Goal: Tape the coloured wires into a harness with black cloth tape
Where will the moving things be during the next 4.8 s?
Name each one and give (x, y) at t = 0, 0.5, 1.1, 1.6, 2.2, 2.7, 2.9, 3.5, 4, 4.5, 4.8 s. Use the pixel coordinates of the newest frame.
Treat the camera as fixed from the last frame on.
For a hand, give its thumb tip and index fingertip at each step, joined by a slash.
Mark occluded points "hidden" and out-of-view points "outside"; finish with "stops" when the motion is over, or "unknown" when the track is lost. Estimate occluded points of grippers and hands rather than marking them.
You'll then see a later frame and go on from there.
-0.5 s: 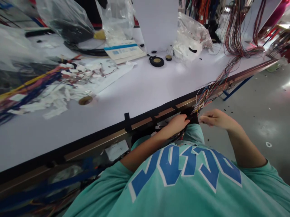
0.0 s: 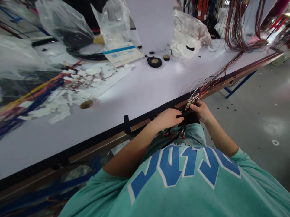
coloured wire harness: (188, 109) (188, 105) (189, 109) (186, 108) (185, 108) (185, 105) (184, 104) (188, 107) (186, 110) (187, 102) (186, 102)
thin roll of black cloth tape: hidden (194, 105) (183, 106) (193, 110) (190, 108) (189, 106) (190, 110) (178, 104) (187, 104) (191, 108) (190, 108)
left hand: (184, 118)/(180, 122) (191, 110)/(189, 116) (189, 113)/(191, 116) (187, 112)/(188, 116) (183, 115)/(184, 112) (186, 108)/(183, 112) (184, 106)/(181, 110) (187, 109)/(187, 112) (187, 109)/(186, 111) (187, 108)/(184, 113) (185, 107)/(183, 112)
right hand: (190, 105)/(188, 103) (193, 107)/(187, 103) (188, 106)/(186, 102) (192, 107)/(188, 113) (188, 112)/(182, 99) (188, 110)/(185, 98) (191, 112)/(191, 111) (186, 106)/(185, 106) (184, 105)/(182, 100) (188, 110)/(186, 107) (188, 111)/(186, 110)

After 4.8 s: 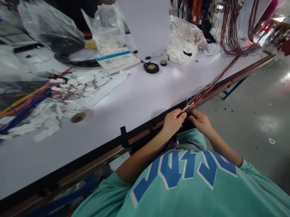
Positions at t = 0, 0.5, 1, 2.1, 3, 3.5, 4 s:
coloured wire harness: (186, 109) (194, 112) (204, 106) (200, 112) stops
thin roll of black cloth tape: (190, 115) (186, 110) (194, 118) (193, 119) (194, 122) (195, 121) hidden
left hand: (185, 114)/(184, 120) (194, 115)/(194, 119) (195, 125)/(194, 121) (193, 124)/(192, 124) stops
right hand: (189, 118)/(186, 116) (189, 114)/(191, 109) (198, 104)/(200, 105) unknown

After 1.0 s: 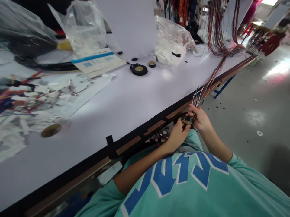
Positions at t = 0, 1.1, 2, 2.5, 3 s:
coloured wire harness: (196, 106) (193, 112) stops

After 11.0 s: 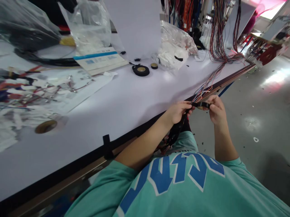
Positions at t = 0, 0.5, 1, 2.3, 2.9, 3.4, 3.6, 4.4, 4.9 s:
coloured wire harness: (192, 103) (192, 105) (196, 103) (192, 100) (185, 103) (191, 98) (192, 100) (196, 99) (197, 99)
thin roll of black cloth tape: (203, 106) (195, 107) (189, 98) (186, 100) (185, 94) (194, 103) (189, 95) stops
left hand: (192, 104)/(193, 105) (191, 103)/(192, 108) (196, 103)/(197, 104) (192, 106)/(191, 107) (188, 105)/(187, 105) (190, 99)/(187, 102) (190, 97)/(192, 104) (193, 101)/(197, 101) (195, 101)/(196, 102)
right hand: (208, 104)/(207, 101) (192, 105)/(189, 104) (197, 101)/(195, 95) (199, 80)/(198, 81) (181, 95)/(180, 87) (192, 103)/(191, 101) (191, 99)/(193, 97) (194, 97)/(194, 92) (194, 98)/(196, 95)

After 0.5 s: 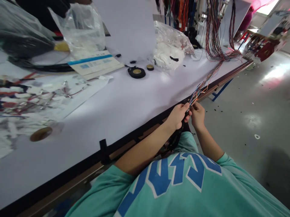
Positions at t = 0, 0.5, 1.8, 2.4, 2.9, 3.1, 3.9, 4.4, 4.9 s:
coloured wire harness: (190, 105) (193, 103) (190, 100) (183, 104) (188, 99) (189, 100) (194, 99) (194, 99) (190, 106)
thin roll of black cloth tape: (193, 107) (186, 98) (184, 100) (182, 95) (192, 103) (186, 95) (187, 95) (187, 95) (190, 93)
left hand: (188, 103)/(189, 108) (193, 103)/(194, 104) (190, 107)/(188, 107) (186, 105)/(185, 105) (187, 99)/(185, 102) (187, 97)/(189, 105) (191, 101)/(194, 101) (192, 101)/(194, 101) (194, 102)/(191, 101)
right hand: (190, 105)/(187, 104) (195, 101)/(192, 95) (197, 79)/(196, 81) (178, 96)/(177, 87) (190, 103)/(189, 101) (188, 99)/(191, 97) (191, 97)/(192, 92) (191, 98)/(193, 94) (189, 92)/(191, 87)

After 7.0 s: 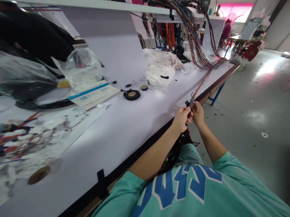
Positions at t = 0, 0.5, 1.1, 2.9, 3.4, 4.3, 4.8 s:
coloured wire harness: (191, 105) (194, 104) (195, 101) (189, 105) (184, 118) (185, 106) (184, 101)
thin roll of black cloth tape: (188, 104) (186, 101) (188, 101) (182, 105) (182, 105) (191, 104) (181, 100)
left hand: (190, 107)/(189, 110) (194, 106)/(194, 106) (195, 104)/(193, 108) (187, 109)/(187, 112) (189, 113)/(186, 114) (185, 109)/(185, 109) (183, 101)/(182, 106)
right hand: (190, 106)/(189, 106) (194, 108)/(191, 99) (191, 97)/(190, 98) (197, 79)/(198, 82) (177, 109)/(179, 104) (190, 102)/(194, 106) (183, 103)/(183, 104)

